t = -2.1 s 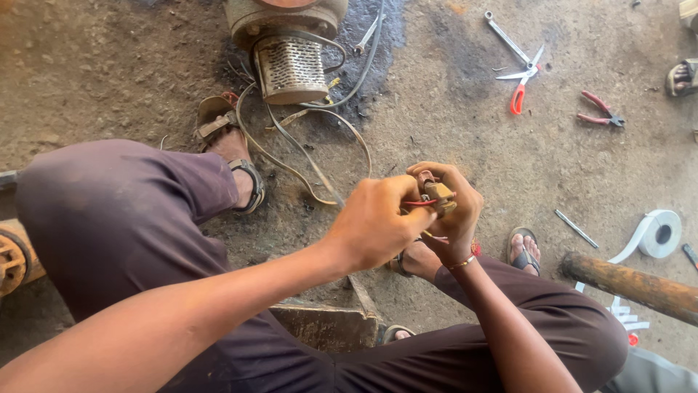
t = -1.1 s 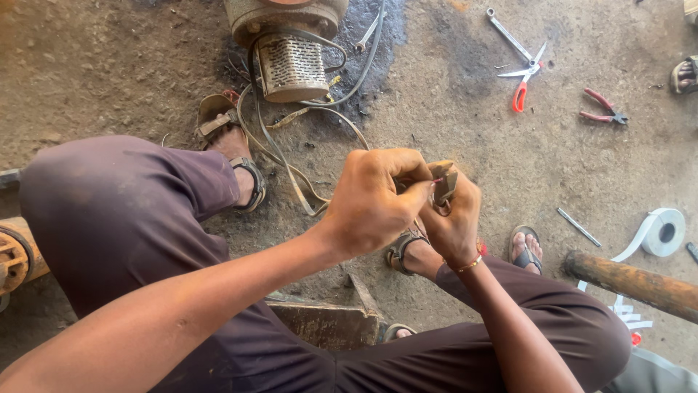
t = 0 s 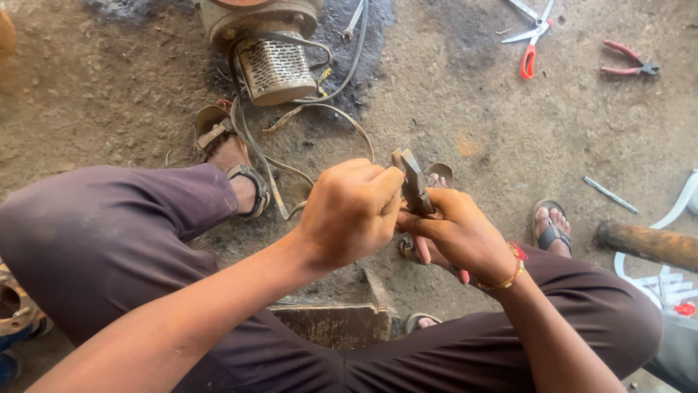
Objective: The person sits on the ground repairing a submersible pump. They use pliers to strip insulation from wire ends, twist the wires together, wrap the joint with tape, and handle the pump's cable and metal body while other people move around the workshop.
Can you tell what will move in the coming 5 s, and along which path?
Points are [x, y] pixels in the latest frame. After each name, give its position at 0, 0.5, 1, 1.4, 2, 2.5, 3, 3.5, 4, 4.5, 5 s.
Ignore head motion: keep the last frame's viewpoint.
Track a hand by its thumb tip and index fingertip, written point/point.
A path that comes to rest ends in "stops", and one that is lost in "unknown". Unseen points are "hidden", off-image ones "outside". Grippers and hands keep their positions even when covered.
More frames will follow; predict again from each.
large combination pliers with red handles: [420, 201] [413, 204] [414, 203] [410, 196] [413, 184] [420, 178] [445, 186] [429, 198] [414, 217] [405, 220] [438, 201]
flat grey three-core pump cable: [273, 186] [276, 187] [278, 186] [277, 187] [275, 183] [276, 185] [268, 189] [239, 183] [231, 181] [249, 185] [298, 183]
left hand: [397, 193]/[381, 201] [394, 193]/[383, 199] [392, 187]/[377, 198] [389, 178]/[381, 185] [388, 173]/[384, 170] [418, 207]/[422, 212] [438, 220]/[437, 238] [392, 201]/[385, 199] [375, 214]/[369, 204] [379, 213]/[363, 215] [426, 245]/[427, 260]
right hand: [401, 214]/[406, 233] [400, 219]/[406, 232] [396, 218]/[407, 234] [391, 207]/[400, 201] [388, 182]/[395, 179] [386, 180]/[394, 166] [412, 165]/[429, 157] [400, 207]/[411, 199] [397, 243]/[409, 243] [394, 238]/[407, 242] [396, 179]/[425, 172]

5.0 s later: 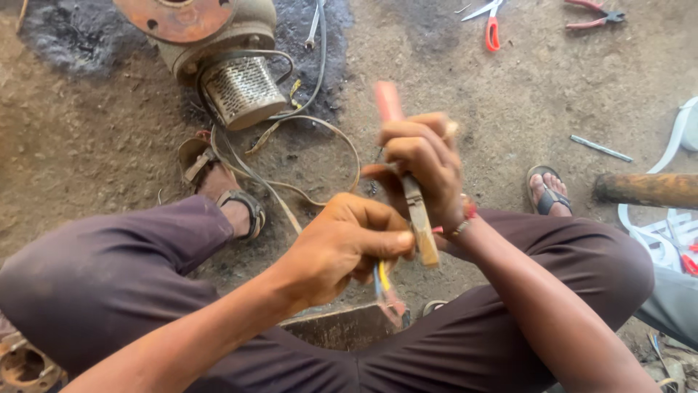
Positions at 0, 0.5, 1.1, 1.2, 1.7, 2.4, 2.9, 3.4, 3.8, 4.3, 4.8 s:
large combination pliers with red handles: [410, 186] [379, 182] [391, 170] [390, 166] [387, 165] [392, 164] [392, 164] [385, 169] [385, 165] [395, 173] [380, 161]
flat grey three-core pump cable: [273, 194] [241, 177] [239, 181] [243, 179] [245, 183] [242, 183] [252, 192] [247, 200] [252, 191] [248, 195] [246, 181]
left hand: [405, 231]/[408, 244] [354, 171]/[344, 165] [366, 155]/[356, 158] [365, 150]/[358, 155] [362, 141]/[353, 153] [361, 138]/[361, 131] [361, 146]/[367, 145] [353, 153]/[358, 155] [355, 143]/[360, 143] [392, 197]/[396, 214] [359, 168]/[360, 153]
right hand: [367, 173]/[392, 161] [360, 210]/[379, 198] [378, 193]/[391, 186] [376, 191]/[388, 185] [368, 186]/[379, 184] [374, 186]/[373, 180] [376, 181]/[377, 176] [373, 184]/[381, 179] [359, 181]/[366, 174] [366, 174]/[372, 153] [356, 170]/[352, 154]

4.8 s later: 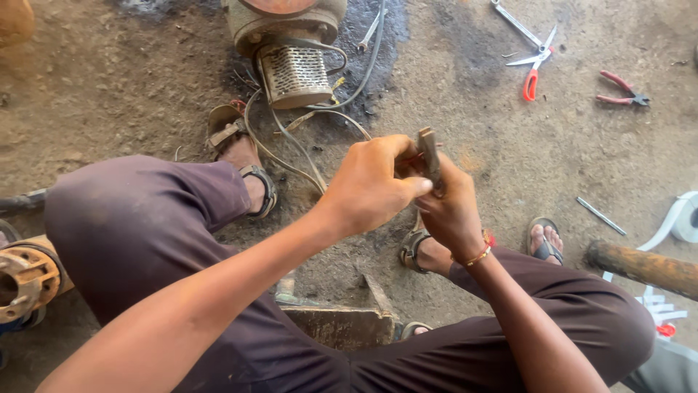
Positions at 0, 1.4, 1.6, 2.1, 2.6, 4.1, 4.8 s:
large combination pliers with red handles: [434, 175] [450, 182] [454, 181] [459, 172] [462, 163] [455, 198] [453, 196]
flat grey three-core pump cable: [309, 160] [299, 182] [298, 185] [293, 185] [292, 186] [315, 164] [304, 171]
left hand: [423, 176]/[424, 163] [438, 151]/[435, 157] [440, 148]/[434, 154] [447, 141]/[435, 150] [457, 138]/[442, 138] [429, 172]/[423, 179] [432, 191]/[421, 182]
right hand: [408, 178]/[408, 161] [423, 194]/[427, 179] [427, 193]/[433, 180] [435, 187]/[441, 168] [446, 182]/[448, 155] [431, 218]/[434, 196] [441, 209]/[443, 194]

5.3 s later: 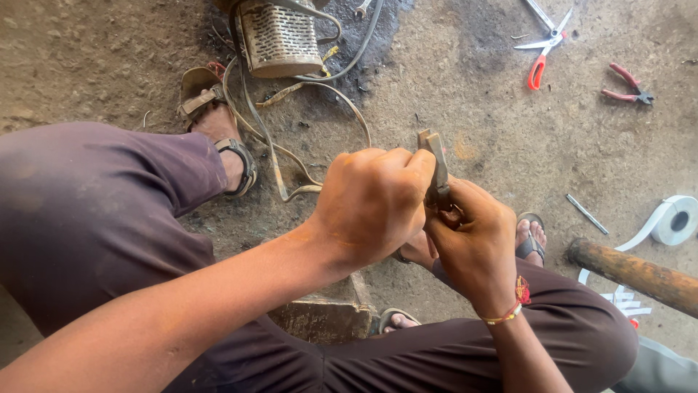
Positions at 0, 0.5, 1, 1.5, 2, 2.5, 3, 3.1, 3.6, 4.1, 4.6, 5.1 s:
large combination pliers with red handles: [441, 196] [440, 195] [439, 193] [446, 176] [454, 161] [462, 164] [471, 170] [471, 182] [487, 186] [480, 186] [487, 191] [492, 195]
flat grey three-core pump cable: [275, 166] [285, 164] [287, 161] [297, 168] [279, 158] [297, 163] [310, 180] [309, 163] [297, 164] [295, 166] [307, 172] [330, 148]
left hand: [418, 182]/[409, 182] [414, 177]/[408, 180] [415, 170]/[409, 177] [438, 161]/[429, 159] [481, 161]/[472, 164] [497, 187]/[481, 164] [479, 193]/[467, 155] [469, 198]/[453, 162] [482, 172]/[461, 150] [473, 166]/[441, 154] [485, 166]/[449, 157] [481, 153]/[470, 148]
right hand: [428, 209]/[429, 188] [422, 204]/[431, 196] [422, 204]/[430, 190] [436, 196]/[433, 177] [437, 174]/[444, 174] [444, 173]/[453, 177] [456, 186]/[463, 183] [454, 192]/[460, 189] [463, 222]/[459, 191] [450, 218]/[459, 167] [457, 223]/[471, 167] [464, 229]/[471, 170]

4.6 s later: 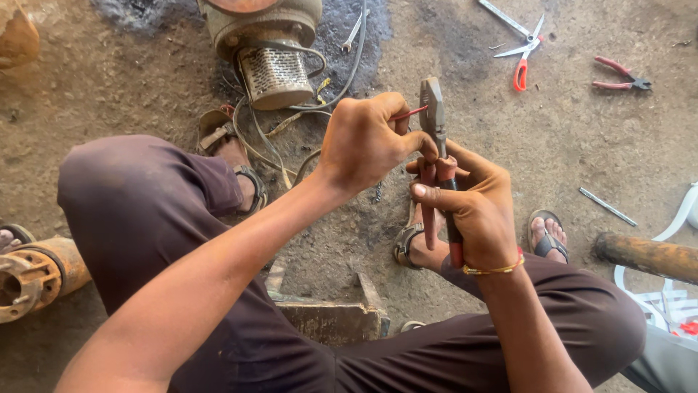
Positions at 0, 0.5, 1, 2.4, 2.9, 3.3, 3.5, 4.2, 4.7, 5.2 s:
large combination pliers with red handles: [440, 160] [443, 162] [448, 162] [432, 170] [407, 182] [405, 178] [406, 179] [406, 175] [414, 173] [425, 160]
flat grey three-core pump cable: [280, 162] [296, 139] [277, 143] [287, 149] [275, 159] [273, 156] [272, 156] [274, 153] [278, 152] [272, 165]
left hand: [433, 138]/[401, 136] [423, 125]/[417, 124] [424, 136]/[419, 127] [396, 144]/[401, 143] [384, 146]/[384, 145] [379, 145]/[384, 145] [376, 146]/[385, 144] [388, 158]/[381, 148] [409, 153]/[398, 143] [421, 134]/[394, 139]
right hand: [417, 192]/[423, 142] [422, 195]/[422, 144] [437, 204]/[427, 162] [421, 200]/[418, 163] [404, 205]/[396, 166] [400, 201]/[393, 157] [403, 199]/[393, 154] [394, 201]/[386, 153] [403, 201]/[393, 165] [412, 184]/[410, 144]

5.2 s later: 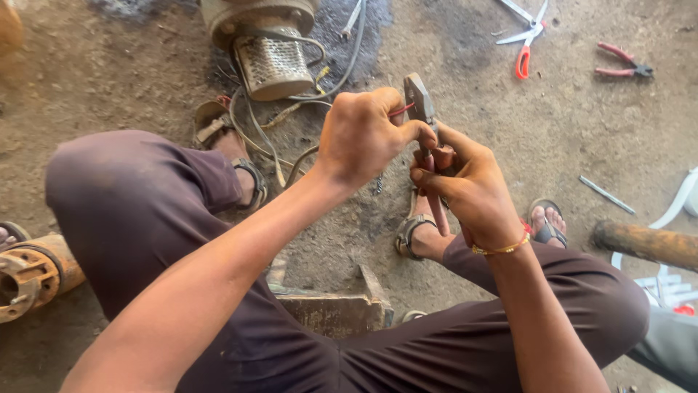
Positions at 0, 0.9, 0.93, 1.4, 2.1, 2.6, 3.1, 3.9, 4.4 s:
large combination pliers with red handles: [431, 151] [461, 150] [453, 154] [405, 177] hidden hidden hidden hidden hidden
flat grey three-core pump cable: [275, 158] [296, 140] [297, 139] [303, 134] [272, 137] [258, 142] [273, 141] [273, 143] [268, 140]
left hand: [427, 125]/[399, 130] [403, 120]/[388, 121] [403, 117]/[392, 118] [395, 137]/[397, 130] [398, 165]/[397, 196] [400, 199]/[398, 223] [361, 187]/[381, 185] [367, 185]/[370, 179] [369, 181]/[372, 176]
right hand: [418, 176]/[415, 134] [457, 174]/[457, 136] [447, 179]/[444, 135] [428, 195]/[423, 190] [400, 180]/[426, 159] [402, 196]/[407, 187] [387, 204]/[389, 190] [397, 184]/[392, 186] [383, 183]/[396, 169]

